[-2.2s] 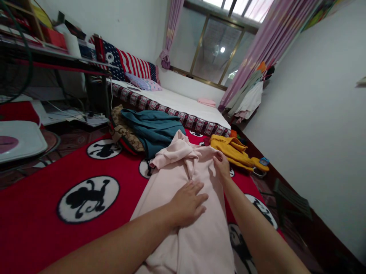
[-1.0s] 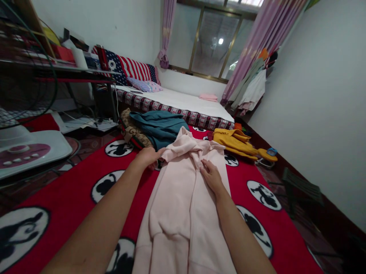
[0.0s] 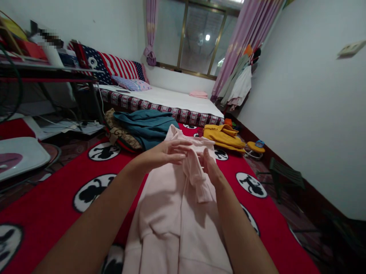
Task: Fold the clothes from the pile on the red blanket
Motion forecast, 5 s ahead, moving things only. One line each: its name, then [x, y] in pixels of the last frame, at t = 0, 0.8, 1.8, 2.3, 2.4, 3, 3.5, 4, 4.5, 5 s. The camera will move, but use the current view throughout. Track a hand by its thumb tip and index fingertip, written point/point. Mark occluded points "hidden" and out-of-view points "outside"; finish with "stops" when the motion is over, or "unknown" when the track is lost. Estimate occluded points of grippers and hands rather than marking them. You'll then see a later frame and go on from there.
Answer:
left hand: [188, 157]/[194, 145] [180, 143]/[180, 147] [126, 120]/[133, 116] [181, 163]/[190, 168] [192, 178]/[192, 182] [192, 192]/[194, 174] [171, 170]/[175, 168] [171, 170]/[176, 169] [186, 213]/[194, 216] [197, 179]/[199, 176]

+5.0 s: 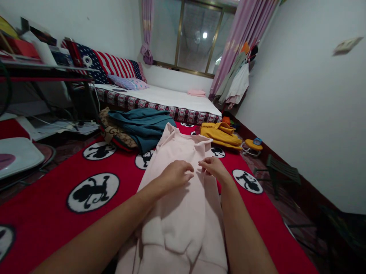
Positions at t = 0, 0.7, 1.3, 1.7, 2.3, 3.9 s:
pale pink sweatshirt: [180, 193] [182, 182] [180, 178] [180, 183] [181, 195] [184, 155]
left hand: [192, 176]/[195, 173] [193, 182]/[195, 169] [195, 183]/[197, 170] [194, 182]/[197, 169] [182, 187]/[188, 179] unknown
right hand: [198, 162]/[199, 167] [202, 141]/[204, 140] [193, 144]/[195, 140] unknown

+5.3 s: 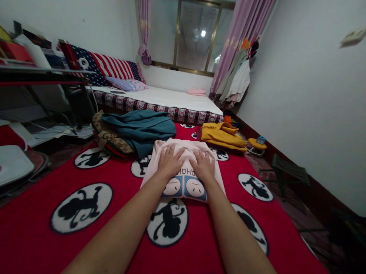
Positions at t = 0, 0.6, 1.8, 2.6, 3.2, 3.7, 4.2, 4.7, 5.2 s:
pale pink sweatshirt: [184, 167] [184, 168] [182, 169] [184, 172] [203, 178] [216, 183] [215, 190] [215, 183] [220, 194]
left hand: [183, 160]/[184, 150] [183, 160]/[183, 149] [166, 171]/[157, 160] [147, 159]/[158, 163] [120, 158]/[139, 152] [148, 157]/[156, 158] [177, 176]/[178, 178] [175, 182]/[179, 179] [175, 172]/[179, 168]
right hand: [191, 160]/[194, 153] [191, 161]/[194, 153] [201, 172]/[202, 164] [175, 184]/[171, 171] unknown

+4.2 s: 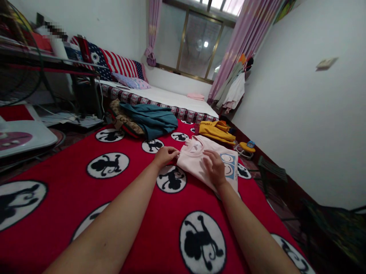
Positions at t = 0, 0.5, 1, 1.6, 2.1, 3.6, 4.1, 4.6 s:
pale pink sweatshirt: [208, 162] [208, 157] [211, 162] [210, 161] [208, 162] hidden [216, 128] [217, 129]
left hand: [180, 152]/[180, 155] [177, 157]/[180, 156] [179, 146]/[182, 144] [195, 156]/[190, 157] [186, 145]/[184, 148] [180, 141]/[180, 137] [180, 143]/[182, 140] [181, 144]/[183, 142]
right hand: [201, 159]/[200, 154] [210, 141]/[206, 141] [189, 155]/[187, 148] [223, 163]/[234, 159] [223, 164]/[232, 164] unknown

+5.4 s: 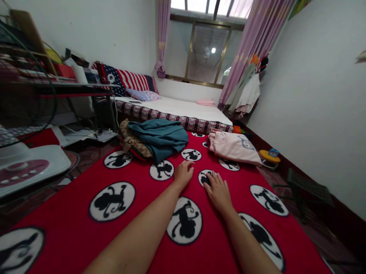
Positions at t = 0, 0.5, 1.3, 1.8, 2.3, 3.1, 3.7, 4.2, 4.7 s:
dark teal garment: [162, 137] [164, 136] [193, 201] [189, 204] [198, 219] [194, 215] [209, 265] [199, 169] [196, 174]
left hand: [192, 168]/[195, 164] [171, 143]/[161, 128] outside/[240, 256] [183, 181]/[174, 155] [201, 204]/[201, 183] [179, 180]/[175, 157] [176, 193]/[172, 193] [171, 170]/[171, 163] [182, 191]/[182, 189]
right hand: [206, 182]/[207, 174] [210, 183]/[207, 179] [232, 178]/[219, 172] [217, 186]/[219, 175] [223, 192]/[217, 182] [224, 189]/[231, 175] unknown

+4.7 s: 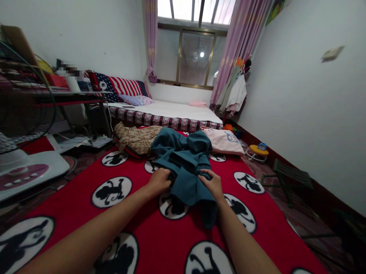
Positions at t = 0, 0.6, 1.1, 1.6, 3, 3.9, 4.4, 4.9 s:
dark teal garment: [185, 165] [184, 167] [184, 167] [193, 162] [181, 167] [182, 206] [177, 208] [181, 207]
left hand: [172, 180]/[173, 179] [158, 167]/[154, 158] [164, 204]/[174, 189] [167, 145]/[168, 143] [144, 163]/[147, 164] [142, 166]/[149, 165] [159, 171]/[156, 159] [158, 166]/[159, 165]
right hand: [200, 174]/[200, 171] [225, 164]/[224, 160] [192, 179]/[194, 180] [200, 176]/[197, 171] [217, 181]/[216, 183] [238, 185]/[236, 182] [196, 191]/[195, 164] [238, 159]/[240, 156]

